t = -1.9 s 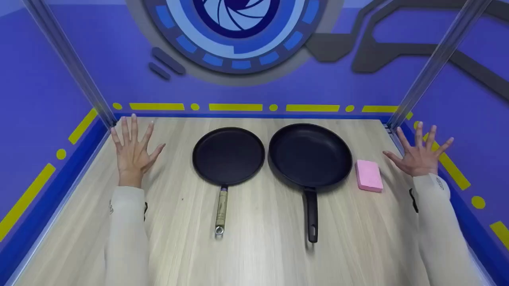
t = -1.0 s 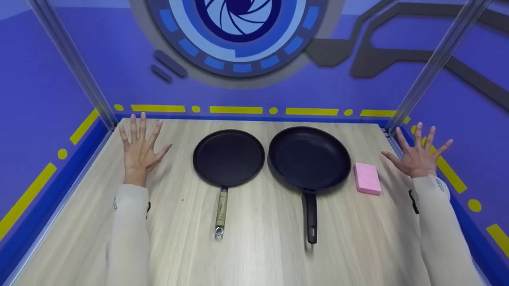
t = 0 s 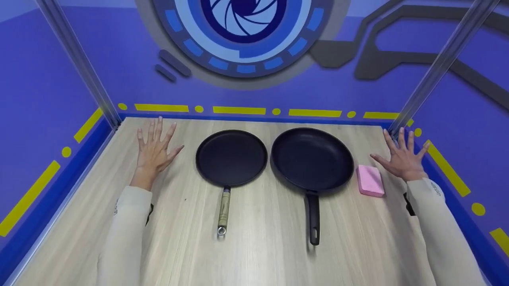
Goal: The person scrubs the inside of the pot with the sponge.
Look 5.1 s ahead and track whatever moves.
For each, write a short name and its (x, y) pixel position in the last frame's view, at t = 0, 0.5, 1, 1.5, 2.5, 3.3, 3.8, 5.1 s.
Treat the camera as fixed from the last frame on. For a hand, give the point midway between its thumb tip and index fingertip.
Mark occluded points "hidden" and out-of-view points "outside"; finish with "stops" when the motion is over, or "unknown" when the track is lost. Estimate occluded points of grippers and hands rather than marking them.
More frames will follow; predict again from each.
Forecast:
pink sponge: (370, 180) (370, 180) (370, 180) (369, 182) (358, 147) (248, 160) (241, 168) (234, 173)
left hand: (183, 139) (196, 154) (217, 176) (228, 195) (231, 199) stops
right hand: (379, 146) (373, 160) (371, 173) (369, 178) (357, 153) (255, 164) (246, 171) (239, 179)

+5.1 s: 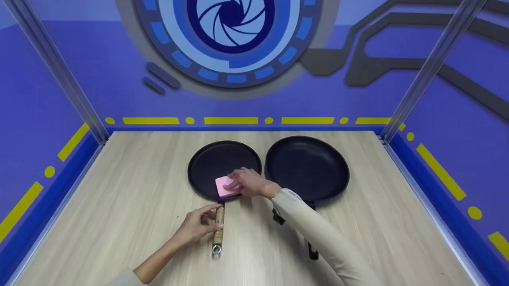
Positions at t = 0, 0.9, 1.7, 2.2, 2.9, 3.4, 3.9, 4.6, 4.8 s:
pink sponge: (228, 186) (228, 186) (216, 185) (212, 184) (201, 170) (202, 160) (224, 150) (240, 159) (240, 162)
right hand: (234, 192) (235, 191) (220, 194) (214, 191) (205, 177) (206, 167) (226, 157) (243, 169) (243, 174)

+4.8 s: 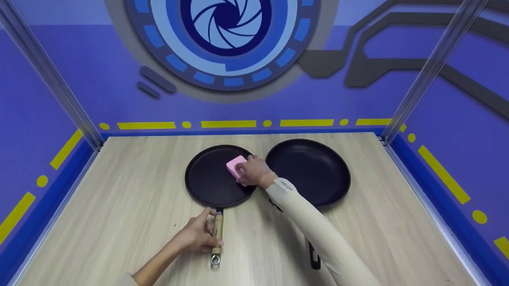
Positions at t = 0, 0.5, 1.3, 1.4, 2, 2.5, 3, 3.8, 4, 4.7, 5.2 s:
pink sponge: (238, 167) (230, 181) (209, 191) (208, 190) (206, 189) (228, 192) (231, 191) (229, 192) (224, 193) (202, 187) (198, 172)
right hand: (242, 179) (235, 193) (213, 200) (213, 201) (213, 199) (236, 195) (241, 191) (236, 195) (231, 200) (206, 195) (206, 180)

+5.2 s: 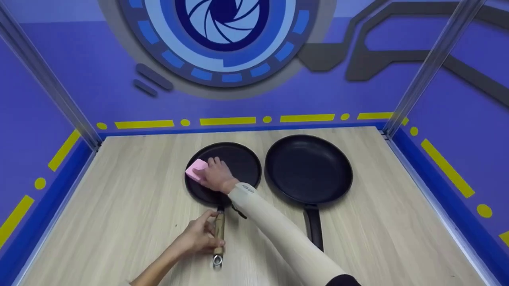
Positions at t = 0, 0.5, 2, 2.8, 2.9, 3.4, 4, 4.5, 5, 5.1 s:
pink sponge: (198, 171) (201, 163) (206, 169) (204, 176) (211, 169) (232, 155) (200, 182) (219, 166) (235, 159) (231, 164)
right hand: (206, 178) (209, 168) (209, 175) (213, 181) (219, 176) (239, 162) (211, 189) (228, 173) (242, 169) (238, 176)

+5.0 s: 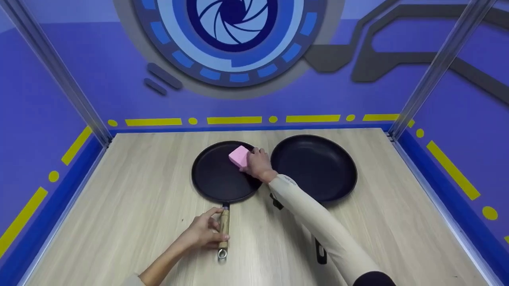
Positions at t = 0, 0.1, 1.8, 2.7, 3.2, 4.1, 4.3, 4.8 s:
pink sponge: (241, 157) (237, 162) (217, 183) (241, 171) (225, 180) (299, 160) stops
left hand: (230, 227) (230, 227) (230, 228) (230, 228) (231, 229) (249, 204) (273, 211) (316, 223)
right hand: (248, 167) (244, 174) (231, 190) (252, 177) (238, 187) (304, 164) (304, 169) (304, 172)

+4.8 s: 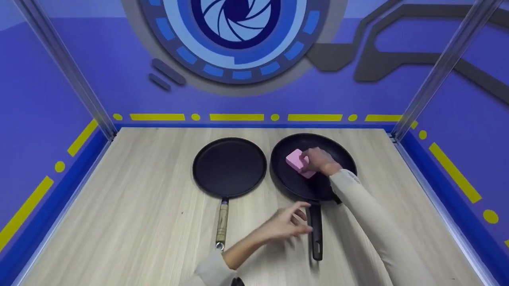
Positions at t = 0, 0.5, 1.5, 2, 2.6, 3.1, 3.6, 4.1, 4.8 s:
pink sponge: (300, 162) (298, 157) (332, 151) (344, 175) (335, 188) (304, 183) (286, 156) (299, 146) (315, 154)
left hand: (313, 220) (322, 224) stops
right hand: (304, 169) (303, 164) (338, 151) (350, 175) (340, 183) (308, 183) (288, 158) (303, 144) (317, 155)

